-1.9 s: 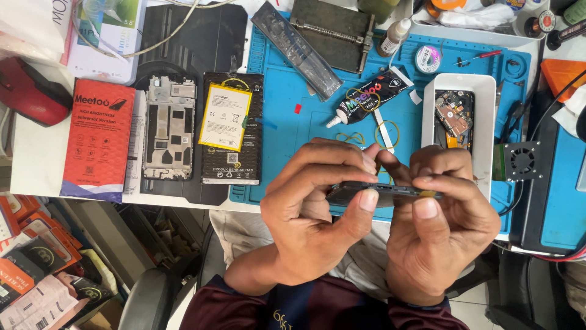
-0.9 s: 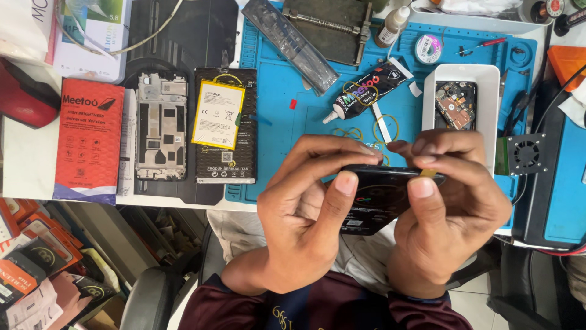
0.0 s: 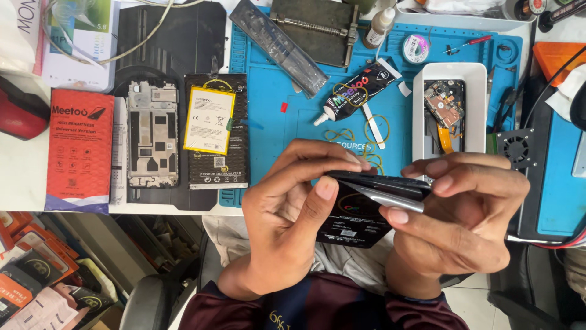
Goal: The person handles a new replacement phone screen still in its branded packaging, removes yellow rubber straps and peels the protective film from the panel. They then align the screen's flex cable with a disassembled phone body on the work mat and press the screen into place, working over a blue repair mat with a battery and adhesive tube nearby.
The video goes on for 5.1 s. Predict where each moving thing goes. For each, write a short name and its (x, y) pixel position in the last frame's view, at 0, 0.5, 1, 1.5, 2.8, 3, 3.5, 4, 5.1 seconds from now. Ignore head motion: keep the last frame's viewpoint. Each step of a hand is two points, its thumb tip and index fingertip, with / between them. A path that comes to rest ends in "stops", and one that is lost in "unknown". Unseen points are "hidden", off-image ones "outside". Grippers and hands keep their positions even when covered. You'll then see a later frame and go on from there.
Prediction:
black phone screen assembly with printed film: (366, 204) (372, 207) (387, 225) (388, 222) (369, 204) (364, 198) (357, 201) (359, 208) (356, 206)
left hand: (330, 182)/(350, 175) (333, 196)/(354, 185) (338, 230)/(359, 216) (338, 230)/(360, 221) (324, 179)/(347, 174) (325, 173)/(345, 174) (324, 172)/(344, 177) (314, 208)/(327, 201) (315, 209)/(326, 197)
right hand: (366, 197)/(388, 207) (367, 214)/(405, 228) (380, 231)/(403, 252) (386, 237)/(402, 249) (350, 214)/(373, 234) (347, 212)/(367, 236) (336, 216)/(354, 244) (376, 246)/(423, 236) (382, 235)/(400, 214)

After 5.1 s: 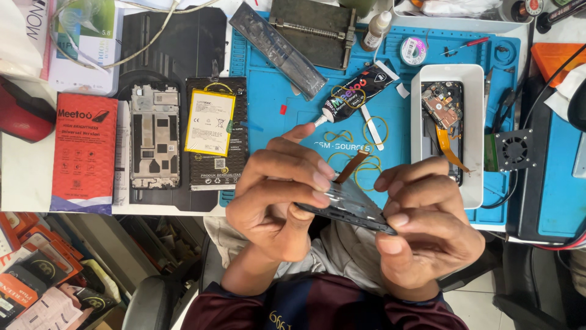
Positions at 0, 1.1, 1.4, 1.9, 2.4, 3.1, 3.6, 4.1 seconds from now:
black phone screen assembly with printed film: (351, 206) (353, 205) (354, 205) (359, 209) (352, 199) (354, 202) (362, 199) (360, 201)
left hand: (310, 209)/(322, 198) (316, 208)/(325, 199) (317, 207)/(326, 198) (324, 217)/(333, 207) (315, 201)/(326, 188) (317, 207)/(328, 189) (333, 216)/(339, 207) (327, 215)/(336, 205)
right hand: (377, 235)/(395, 214) (387, 236)/(400, 220) (389, 234)/(400, 217) (385, 238)/(406, 222) (367, 219)/(397, 208) (353, 255)/(375, 232) (380, 219)/(414, 190) (379, 222)/(395, 203)

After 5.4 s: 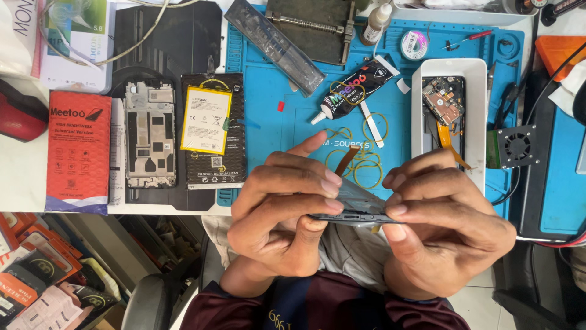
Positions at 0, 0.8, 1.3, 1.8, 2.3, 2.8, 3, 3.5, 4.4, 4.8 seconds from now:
black phone screen assembly with printed film: (357, 204) (357, 202) (360, 204) (363, 209) (365, 212) (363, 210) (361, 207) (349, 199) (348, 204) (355, 212)
left hand: (326, 212)/(334, 202) (326, 212)/(333, 198) (328, 213)/(335, 202) (333, 218)/(341, 212) (336, 218)/(345, 216) (330, 215)/(341, 203) (330, 207)/(340, 196) (325, 193)/(330, 177) (320, 198)/(326, 183) (327, 209)/(334, 194)
right hand: (383, 221)/(399, 204) (382, 219)/(402, 201) (378, 219)/(401, 204) (379, 228)/(401, 213) (378, 234)/(406, 218) (365, 236)/(402, 215) (367, 232)/(402, 208) (388, 213)/(399, 189) (395, 217)/(400, 197) (395, 226)/(404, 206)

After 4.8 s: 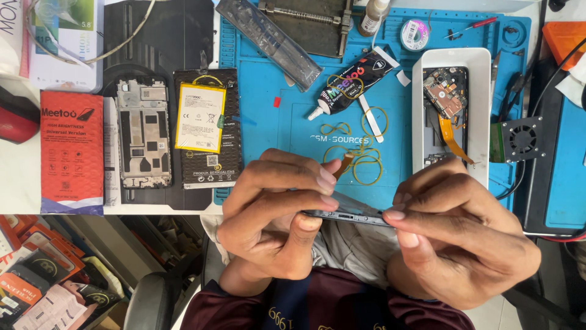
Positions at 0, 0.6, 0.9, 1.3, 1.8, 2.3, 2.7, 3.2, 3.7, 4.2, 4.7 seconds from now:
black phone screen assembly with printed film: (352, 212) (347, 191) (317, 146) (315, 127) (329, 110) (334, 107) (327, 105) (320, 106) (311, 110) (310, 107) (352, 149)
left hand: (321, 210)/(330, 194) (308, 177)/(321, 169) (245, 108)/(266, 94) (203, 133)/(240, 70) (256, 127)/(362, 108) (260, 128)/(364, 106) (264, 145)/(359, 93) (259, 152)/(359, 95) (248, 169)/(359, 107) (246, 184)/(358, 113) (305, 153)/(313, 112)
right hand: (393, 225)/(403, 205) (402, 192)/(398, 165) (365, 181)/(366, 146) (391, 169)/(386, 155) (398, 180)/(385, 163) (404, 189)/(385, 164) (370, 199)/(363, 184) (356, 206)/(357, 189) (350, 209)/(352, 184) (367, 194)/(347, 197) (362, 193)/(349, 176)

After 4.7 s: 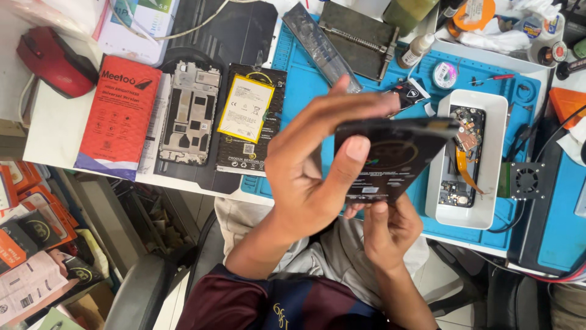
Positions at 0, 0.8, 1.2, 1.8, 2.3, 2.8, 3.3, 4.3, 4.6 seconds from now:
black phone screen assembly with printed film: (386, 158) (432, 204) (442, 225) (443, 231) (442, 229) (403, 204) (423, 198) (405, 221) (403, 227)
left hand: (368, 145)/(375, 115) (417, 207)/(429, 193) (424, 231)/(430, 209) (418, 233)/(429, 215) (422, 229)/(429, 214) (398, 186)/(427, 170) (391, 195)/(442, 168) (386, 233)/(432, 197) (379, 232)/(424, 213)
right hand: (380, 203)/(368, 188) (448, 251)/(495, 203) (451, 238)/(473, 232) (451, 248)/(476, 241) (456, 242)/(474, 234) (458, 196)/(456, 184) (404, 204)/(443, 203) (410, 228)/(430, 221) (408, 232)/(425, 216)

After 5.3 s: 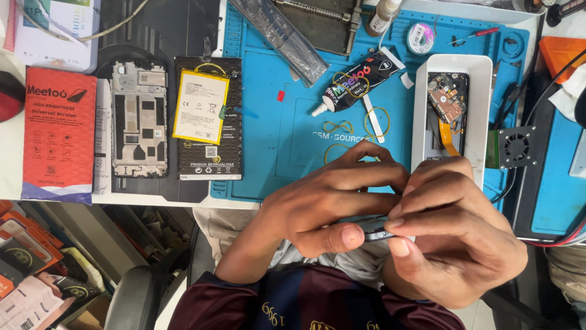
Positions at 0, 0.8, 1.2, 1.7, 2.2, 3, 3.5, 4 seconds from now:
black phone screen assembly with printed film: (376, 228) (376, 229) (380, 234) (409, 208) (410, 220) (414, 232) (420, 244) (407, 258)
left hand: (354, 236)/(399, 214) (358, 232)/(400, 212) (364, 231)/(395, 211) (387, 223)/(396, 202) (395, 231)/(385, 226) (391, 230)/(393, 226) (386, 233)/(385, 235) (378, 244)/(388, 241)
right hand: (387, 232)/(402, 215) (364, 238)/(380, 209) (369, 242)/(383, 215) (408, 218)/(416, 191) (408, 230)/(405, 203) (408, 239)/(407, 213) (404, 250)/(409, 224) (388, 261)/(400, 236)

